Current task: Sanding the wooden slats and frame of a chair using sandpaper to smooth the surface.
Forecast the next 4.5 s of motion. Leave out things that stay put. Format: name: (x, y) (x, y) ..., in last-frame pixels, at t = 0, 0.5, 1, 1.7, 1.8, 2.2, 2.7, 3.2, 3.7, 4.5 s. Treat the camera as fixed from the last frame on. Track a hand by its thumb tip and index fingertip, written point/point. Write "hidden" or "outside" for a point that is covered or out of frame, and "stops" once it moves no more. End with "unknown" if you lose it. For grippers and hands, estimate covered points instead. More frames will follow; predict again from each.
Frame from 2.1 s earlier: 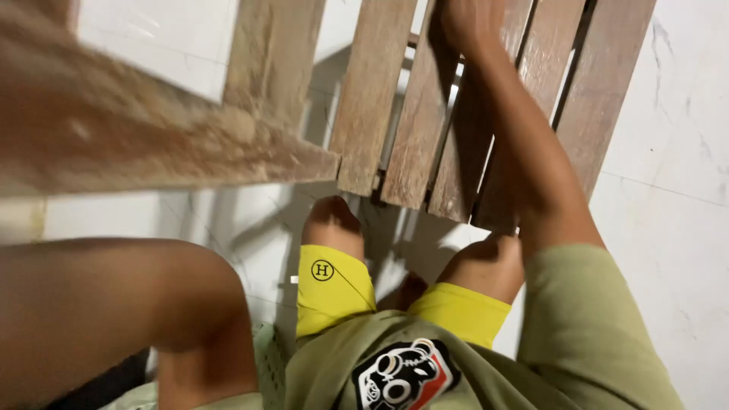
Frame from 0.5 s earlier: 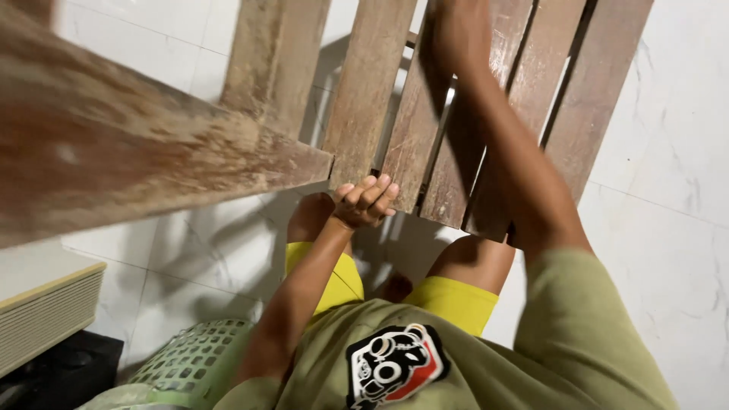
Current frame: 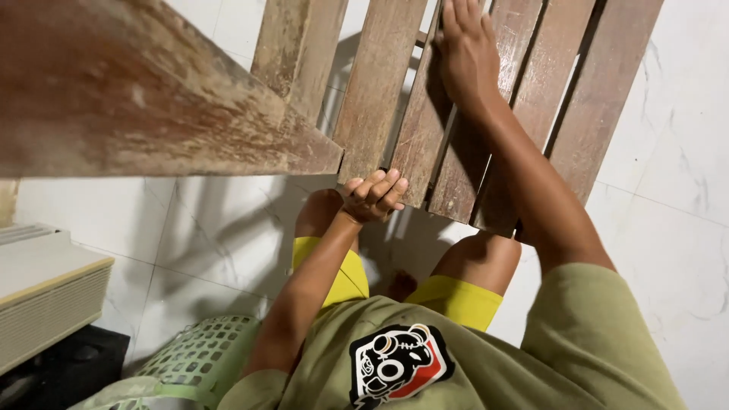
small dark sandpaper piece: hidden hidden hidden hidden hidden hidden hidden hidden (407, 108) outside
left hand: (400, 211)/(405, 182) (404, 208)/(405, 181) (405, 208)/(405, 183) (399, 196)/(399, 191) (405, 206)/(400, 191) stops
right hand: (441, 26)/(446, 0) (437, 119)/(441, 61) (452, 83)/(433, 74) (415, 140)/(422, 107) (428, 106)/(431, 72) (411, 126)/(422, 97) (421, 115)/(423, 89) (433, 108)/(430, 69) (404, 139)/(402, 105) outside

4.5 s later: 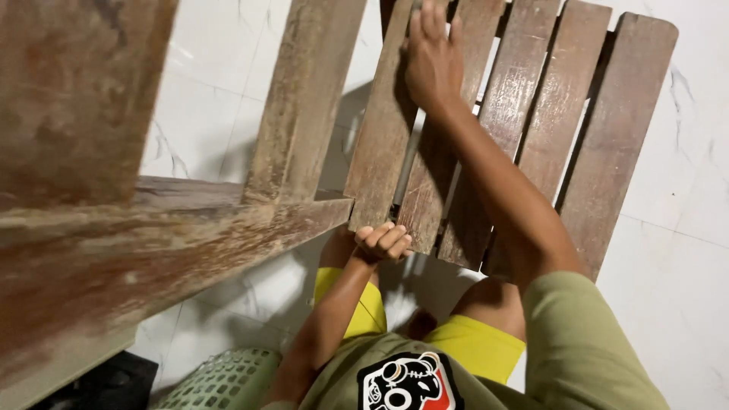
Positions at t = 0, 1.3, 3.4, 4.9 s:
right hand: (407, 59)/(418, 19) (386, 137)/(371, 127) unknown

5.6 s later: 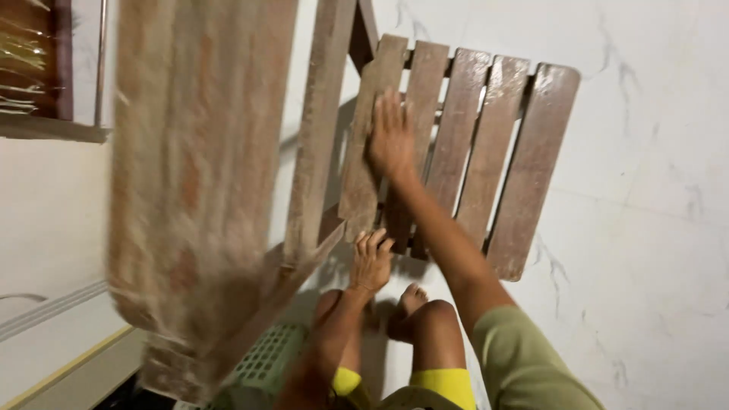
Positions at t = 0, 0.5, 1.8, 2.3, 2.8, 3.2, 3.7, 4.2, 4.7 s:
small dark sandpaper piece: hidden hidden (380, 67) (365, 88) (361, 112) (371, 109) (375, 112) (419, 121) (418, 127)
left hand: (389, 251)/(391, 240) (368, 222)/(358, 199) (358, 200)/(350, 181) (363, 223)/(354, 192) (390, 222)/(364, 198) (390, 209)/(363, 191) (389, 228)/(361, 192) (383, 224)/(356, 185) (391, 223)/(360, 182)
right hand: (369, 124)/(378, 99) (360, 122)/(375, 97) (375, 96)/(377, 66) (359, 109)/(364, 82) (360, 131)/(356, 106) (363, 143)/(364, 115) (369, 145)/(372, 118) (405, 160)/(413, 132) (388, 163)/(409, 133)

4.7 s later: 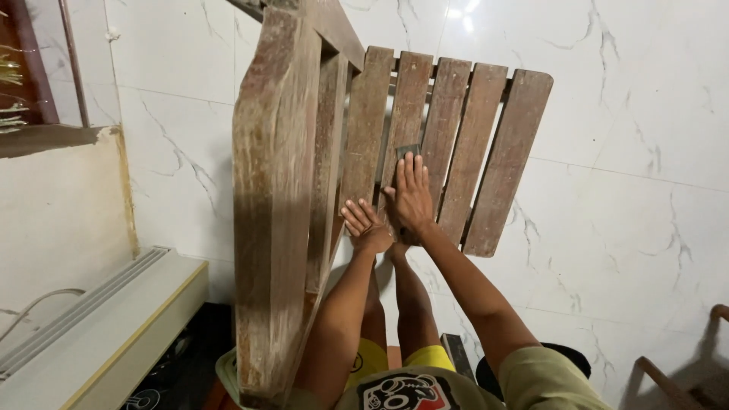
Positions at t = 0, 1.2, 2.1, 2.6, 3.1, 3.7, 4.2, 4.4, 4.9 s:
small dark sandpaper piece: (408, 154) (420, 84) (425, 81) (427, 68) (420, 68) (414, 139) (406, 145) (416, 72) (405, 144)
right hand: (383, 187)/(400, 158) (380, 116)/(411, 87) (385, 112)/(418, 83) (387, 98)/(420, 71) (381, 106)/(411, 78) (382, 166)/(406, 138) (374, 170)/(399, 144) (375, 109)/(404, 77) (376, 175)/(397, 147)

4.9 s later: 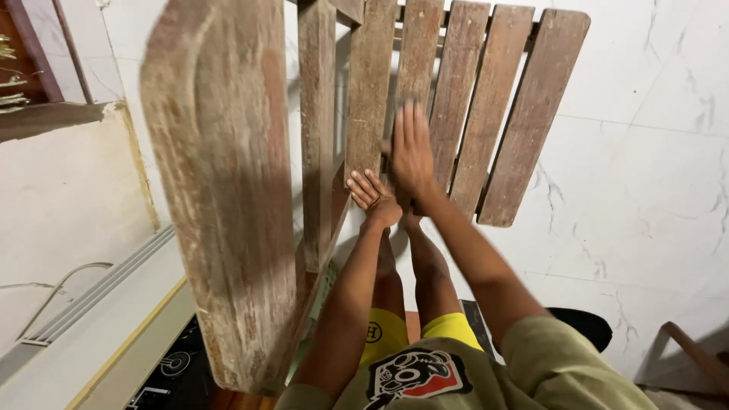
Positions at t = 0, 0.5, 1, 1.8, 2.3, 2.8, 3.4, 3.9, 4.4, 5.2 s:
small dark sandpaper piece: (410, 102) (408, 148) (404, 142) (405, 165) (401, 204) (405, 180) (416, 89) (432, 102) (448, 116) hidden
left hand: (399, 205)/(365, 174) (384, 215)/(370, 184) (375, 217)/(370, 187) (367, 223)/(371, 188) (370, 224)/(371, 188) (370, 215)/(369, 187) (383, 206)/(368, 180) (373, 193)/(367, 178) (377, 198)/(368, 178) (367, 194)/(367, 178)
right hand: (378, 139)/(400, 106) (377, 178)/(398, 148) (371, 172)/(394, 143) (378, 196)/(392, 173) (386, 225)/(390, 204) (390, 197)/(396, 176) (415, 123)/(406, 89) unknown

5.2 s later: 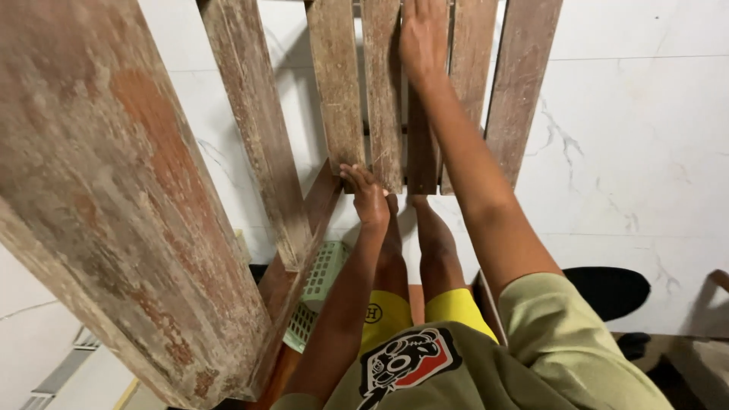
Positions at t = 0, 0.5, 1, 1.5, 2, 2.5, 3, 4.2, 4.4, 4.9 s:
small dark sandpaper piece: hidden hidden hidden (435, 0) hidden hidden hidden (435, 80) (471, 59) outside
left hand: (356, 180)/(353, 164) (358, 183)/(354, 164) (359, 181)/(355, 163) (355, 186)/(354, 163) (365, 185)/(354, 166) (383, 189)/(354, 165) (383, 188)/(355, 163) (397, 182)/(374, 154) (425, 166)/(416, 121) (423, 164)/(415, 118)
right hand: (426, 24)/outside (432, 22)/outside (428, 22)/outside (442, 58)/(428, 5) (434, 12)/outside (427, 13)/outside (420, 30)/outside (424, 115)/(424, 88) (454, 102)/(454, 73) (485, 56)/(476, 3)

